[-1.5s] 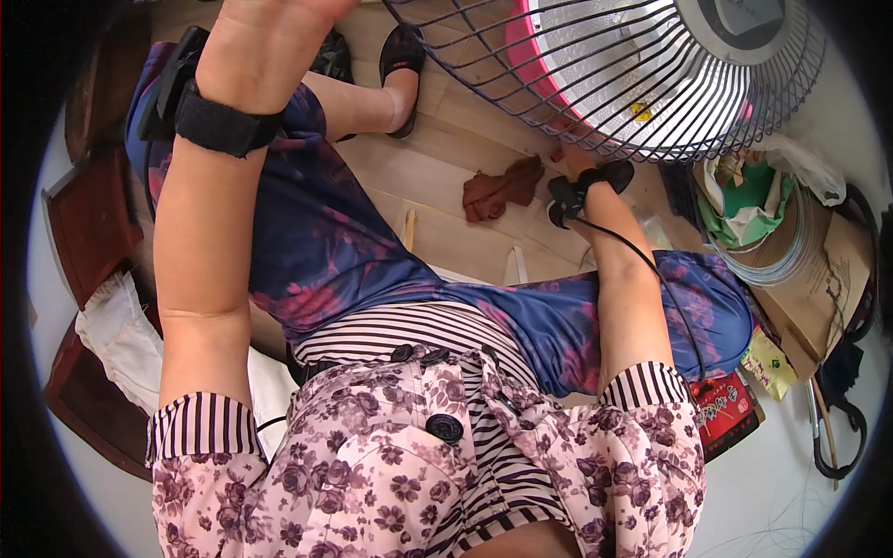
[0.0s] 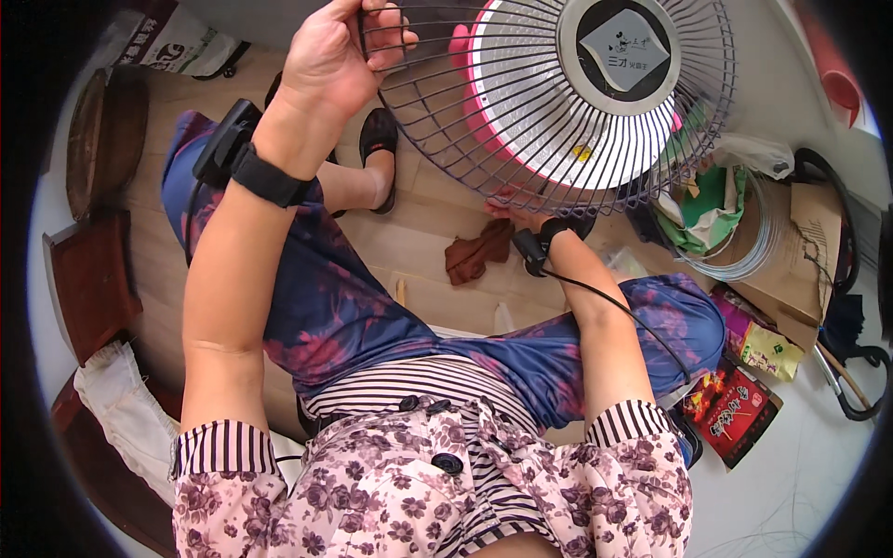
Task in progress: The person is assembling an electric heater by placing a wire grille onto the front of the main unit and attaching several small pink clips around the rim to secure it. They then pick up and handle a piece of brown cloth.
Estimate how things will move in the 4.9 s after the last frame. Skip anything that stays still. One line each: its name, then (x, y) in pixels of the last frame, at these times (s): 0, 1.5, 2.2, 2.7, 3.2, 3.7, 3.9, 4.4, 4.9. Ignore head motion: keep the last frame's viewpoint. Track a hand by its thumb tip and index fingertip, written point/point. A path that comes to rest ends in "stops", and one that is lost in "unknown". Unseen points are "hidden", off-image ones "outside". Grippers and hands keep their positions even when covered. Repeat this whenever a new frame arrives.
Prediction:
round wire grille: (579, 73) (538, 126) (535, 137) (509, 170) (502, 183) (497, 179) (497, 178) (492, 178) (491, 170)
left hand: outside/(296, 11) (370, 53)/(370, 92) (377, 36)/(400, 85) (420, 52)/(450, 79) (442, 57)/(437, 95) (424, 31)/(415, 68) (422, 27)/(406, 62) (422, 31)/(408, 62) (424, 26)/(410, 54)
right hand: (523, 184)/(518, 189) (671, 141)/(670, 150) (674, 142)/(663, 152) (638, 141)/(631, 156) (627, 138)/(618, 155) (629, 129)/(620, 142) (629, 127)/(619, 138) (642, 124)/(633, 115) (656, 114)/(647, 107)

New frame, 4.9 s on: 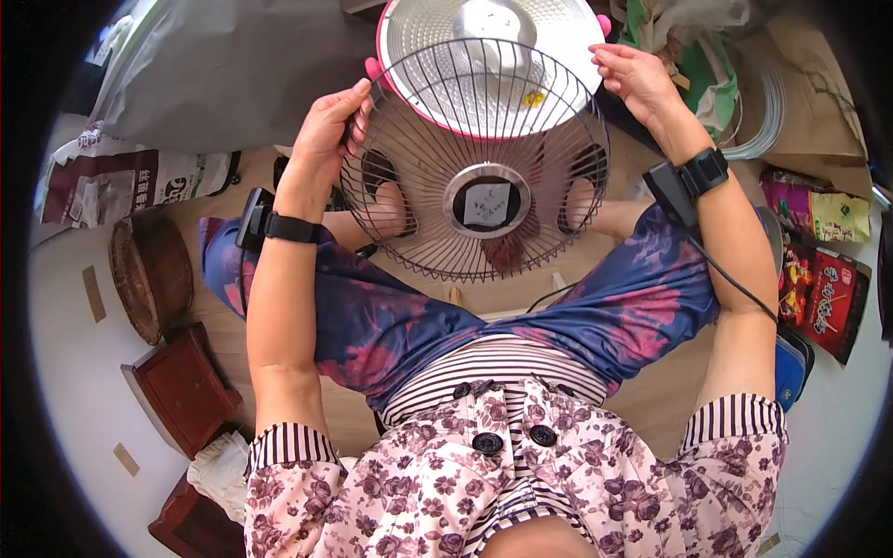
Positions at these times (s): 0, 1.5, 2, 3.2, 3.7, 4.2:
round wire grille: (477, 167) (481, 182) (465, 181) (466, 176) (472, 170) (466, 162)
left hand: (364, 78)/(365, 105) (482, 101)/(485, 120) (476, 93)/(483, 120) (487, 114)/(490, 134) (497, 125)/(497, 118) (497, 133)/(502, 124)
right hand: (597, 49)/(589, 48) (501, 91)/(497, 82) (500, 94)/(491, 84) (501, 109)/(498, 102) (500, 113)/(502, 114) (505, 122)/(506, 136)

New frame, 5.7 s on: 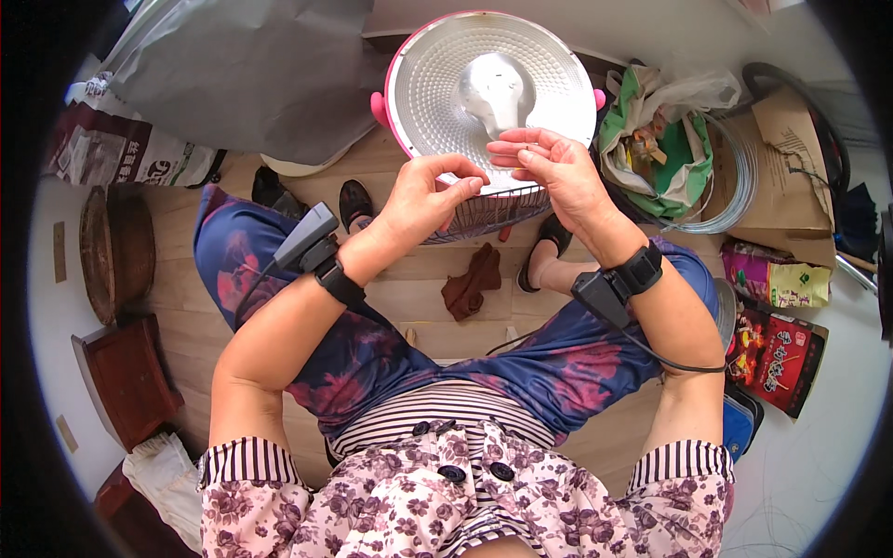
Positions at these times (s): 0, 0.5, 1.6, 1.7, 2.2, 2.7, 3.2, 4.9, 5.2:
round wire grille: (481, 213) (481, 213) (452, 231) (445, 233) (443, 242) (437, 247) (432, 248) (457, 240) (451, 233)
brown cloth: (472, 283) (472, 283) (472, 283) (472, 283) (472, 283) (463, 288) (442, 314) (470, 264) (458, 266)
left hand: (481, 180)/(483, 181) (481, 187)/(484, 187) (458, 211)/(464, 221) (454, 210)/(460, 222) (464, 212)/(466, 229) (451, 219)/(454, 235) (467, 255)/(456, 253) (458, 240)/(452, 246) (460, 237)/(455, 243)
right hand: (521, 150)/(505, 135) (522, 139)/(509, 127) (477, 268)/(480, 273) (471, 271)/(471, 273) (475, 266)/(481, 270) (476, 267)/(480, 272) (475, 312)/(481, 322) (493, 222)/(493, 216) (470, 248)/(467, 243)

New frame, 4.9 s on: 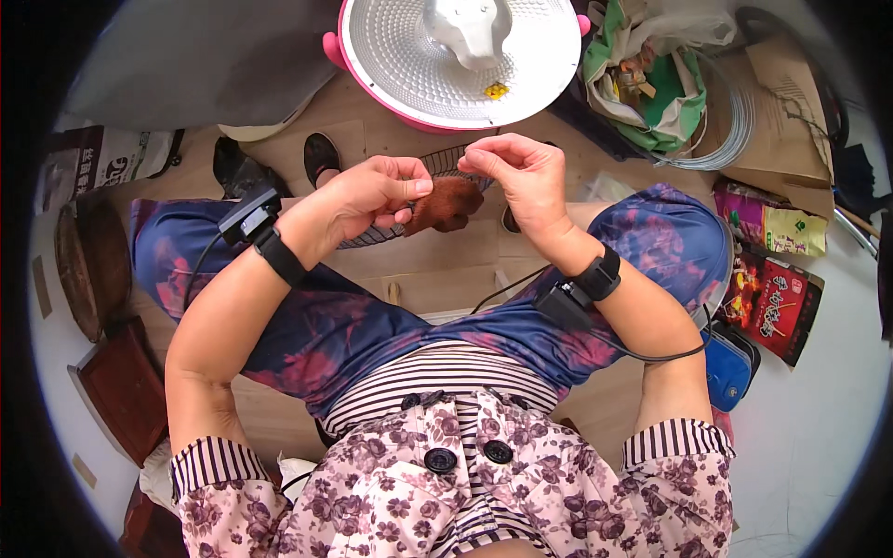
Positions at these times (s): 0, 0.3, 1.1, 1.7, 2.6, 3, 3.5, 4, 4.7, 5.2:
round wire grille: (430, 179) (422, 171) (424, 182) (419, 182) (413, 186) (413, 188) (412, 190) (415, 188) (416, 187) (424, 181)
small metal clip: hidden hidden hidden hidden (449, 187) (444, 188) (452, 179) (461, 170) hidden hidden
right hand: (470, 154)/(469, 148) (446, 186)/(441, 180) (449, 188)/(455, 179) (450, 189)/(452, 179) (450, 179)/(455, 178) (450, 185)/(454, 176) (455, 180)/(459, 173) (470, 158)/(470, 156) (460, 183)/(464, 171) (458, 189)/(460, 183)

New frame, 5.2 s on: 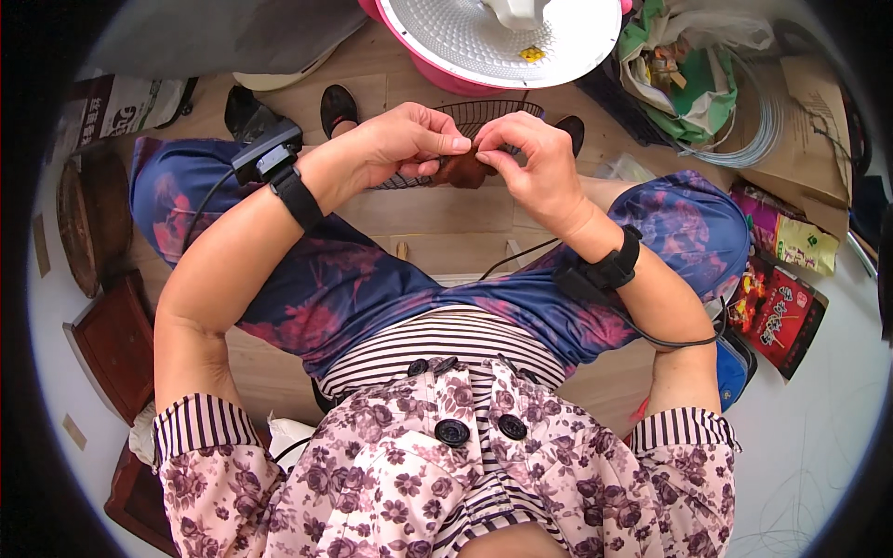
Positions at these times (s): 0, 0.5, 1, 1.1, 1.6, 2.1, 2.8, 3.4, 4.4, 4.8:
round wire grille: (453, 137) (442, 149) (440, 161) stops
left hand: (468, 141)/(453, 148) (467, 127)/(476, 130) (470, 123)/(487, 129) (472, 124)/(489, 129) (479, 126)/(498, 125) (478, 125)/(495, 120) (474, 125)/(491, 117) (472, 135)/(475, 119) (469, 147)/(477, 131) (465, 141)/(475, 131)
right hand: (489, 148)/(492, 142) (498, 195)/(501, 193) (492, 136)/(487, 142) (492, 132)/(483, 139) (491, 129)/(480, 129) (490, 125)/(480, 126) (489, 123)/(482, 126) (479, 138)/(477, 132) (475, 150)/(470, 141) (478, 148)/(472, 137)

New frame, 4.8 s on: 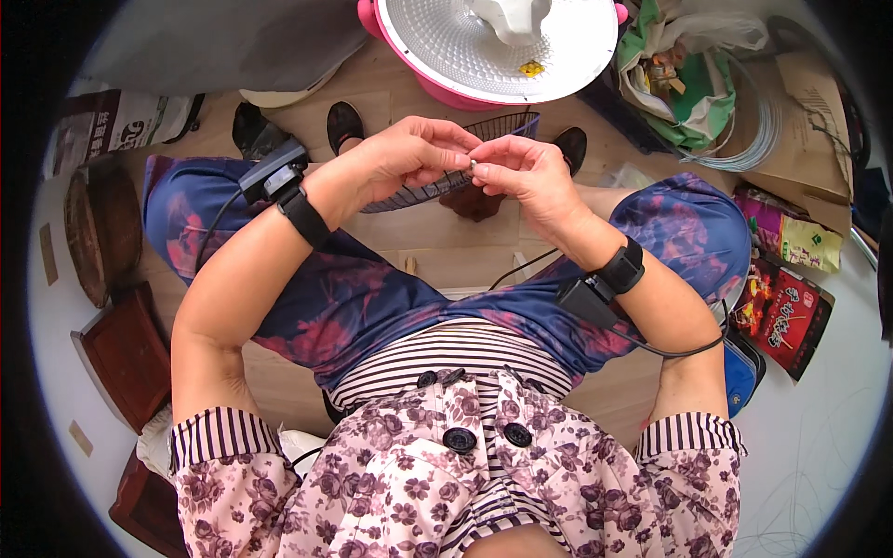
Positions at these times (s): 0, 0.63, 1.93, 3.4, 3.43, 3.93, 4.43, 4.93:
right hand: (480, 165)/(474, 153) (485, 158)/(483, 146) (481, 160)/(489, 149) (489, 155)/(516, 169) (489, 154)/(516, 169) (498, 150)/(504, 155) (482, 154)/(495, 146) (478, 155)/(481, 144)

